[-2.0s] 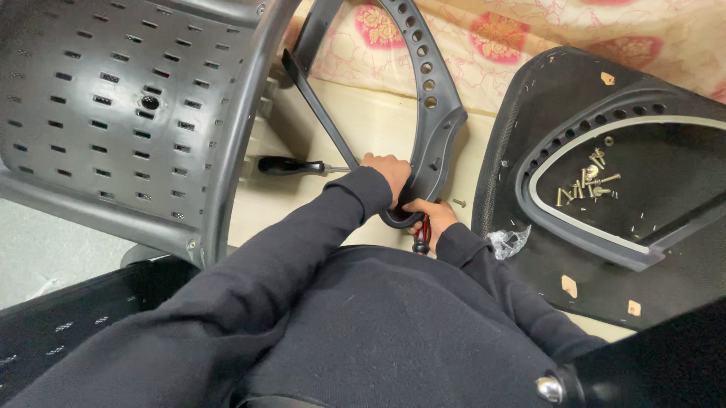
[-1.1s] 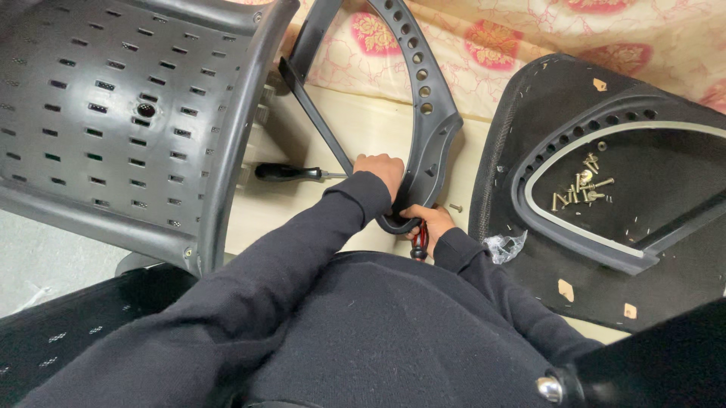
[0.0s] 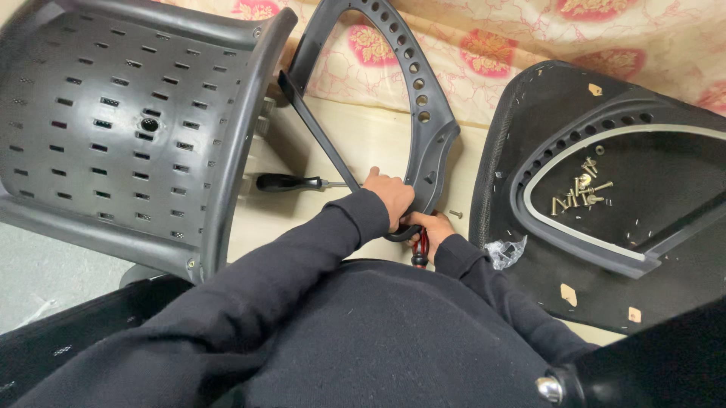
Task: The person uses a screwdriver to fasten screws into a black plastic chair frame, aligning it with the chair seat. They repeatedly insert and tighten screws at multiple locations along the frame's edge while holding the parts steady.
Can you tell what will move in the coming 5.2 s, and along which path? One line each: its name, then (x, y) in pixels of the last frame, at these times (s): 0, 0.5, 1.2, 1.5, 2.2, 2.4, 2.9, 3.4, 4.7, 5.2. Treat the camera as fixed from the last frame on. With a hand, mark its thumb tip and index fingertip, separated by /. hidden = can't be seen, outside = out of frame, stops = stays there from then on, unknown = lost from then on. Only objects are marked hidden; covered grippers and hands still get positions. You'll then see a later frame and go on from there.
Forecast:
left hand: (394, 219)/(394, 207) (395, 213)/(396, 209) (390, 195)/(393, 187) (389, 207)/(392, 194) (394, 218)/(389, 192) (392, 214)/(394, 194) (406, 209)/(405, 199) (404, 215)/(401, 203) (402, 213)/(394, 196) (407, 214)/(396, 192)

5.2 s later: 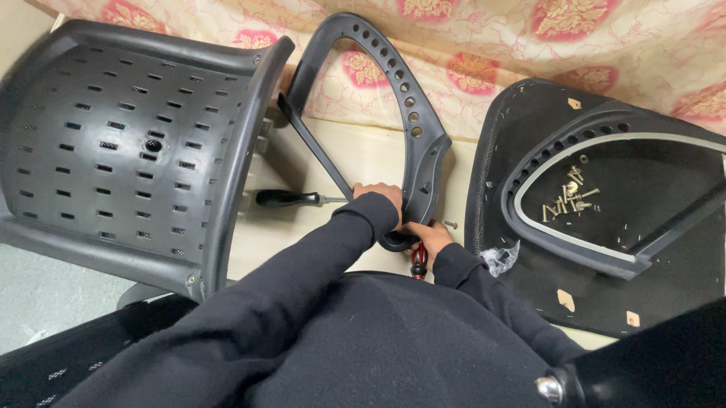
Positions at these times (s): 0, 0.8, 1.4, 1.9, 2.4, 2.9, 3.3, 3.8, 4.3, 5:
red and black screwdriver: (419, 257) (432, 251) (456, 239) (439, 229) stops
left hand: (399, 228)/(387, 208) (394, 210)/(388, 203) (394, 214)/(387, 210) (395, 212)/(390, 206) (391, 226)/(386, 217) stops
right hand: (405, 226)/(407, 227) (410, 217)/(422, 223) (437, 245)/(445, 229) (440, 238)/(439, 221) stops

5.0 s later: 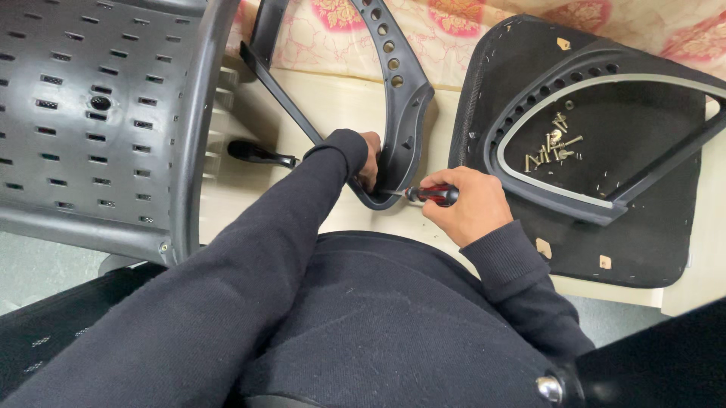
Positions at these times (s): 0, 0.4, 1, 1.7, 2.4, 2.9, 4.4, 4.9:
red and black screwdriver: (425, 195) (424, 196) (426, 195) (413, 197) (404, 193) (402, 195) (399, 195) (412, 195)
right hand: (429, 204)/(427, 183) (428, 206)/(425, 184) (431, 204)/(429, 183) (414, 207)/(414, 184) (399, 196)/(406, 179) (402, 202)/(400, 183) (409, 210)/(408, 188) (418, 207)/(415, 181)

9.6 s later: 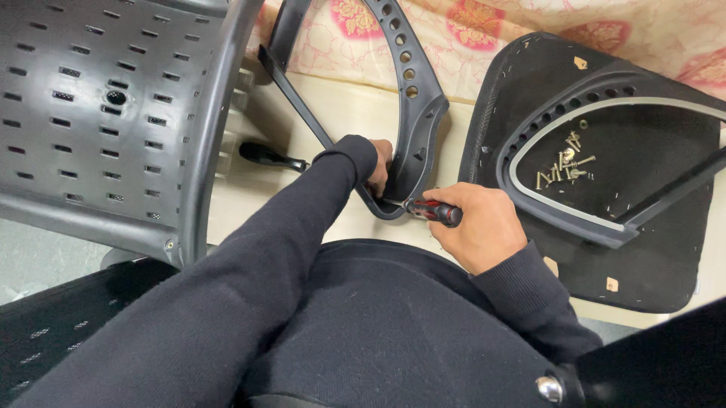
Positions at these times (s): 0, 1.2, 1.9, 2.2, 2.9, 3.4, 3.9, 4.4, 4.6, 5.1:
red and black screwdriver: (425, 210) (429, 207) (429, 212) (430, 212) (428, 210) (428, 209) (423, 210) (422, 210) (436, 208) (457, 190)
right hand: (433, 224)/(425, 193) (430, 221)/(431, 191) (430, 224)/(430, 194) (429, 226)/(429, 195) (429, 224)/(430, 193) (429, 224)/(429, 193) (425, 222)/(426, 196) (422, 222)/(425, 198) (434, 220)/(439, 194) (456, 203)/(470, 180)

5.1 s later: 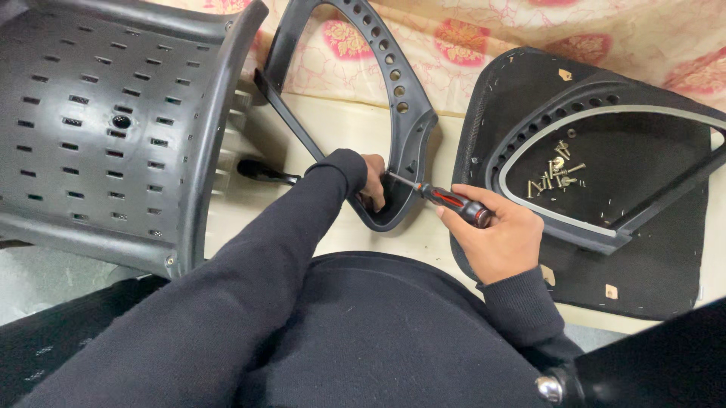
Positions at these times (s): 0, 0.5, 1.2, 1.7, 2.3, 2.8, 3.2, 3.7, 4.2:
red and black screwdriver: (445, 198) (467, 191) (473, 175) (493, 150) (460, 144) (442, 146) (434, 152) (441, 162) (471, 160)
left hand: (380, 211)/(373, 200) (377, 213)/(376, 196) (379, 216)/(380, 194) (380, 212)/(380, 188) (379, 209)/(381, 182) (373, 211)/(377, 185) (367, 206)/(367, 186) (370, 207)/(371, 187) (372, 205)/(374, 180)
right hand: (443, 211)/(457, 189) (465, 202)/(476, 178) (476, 188)/(483, 166) (492, 162)/(499, 139) (459, 154)/(466, 129) (443, 157)/(452, 133) (431, 160)/(446, 141) (438, 170)/(455, 151) (468, 168)/(482, 145)

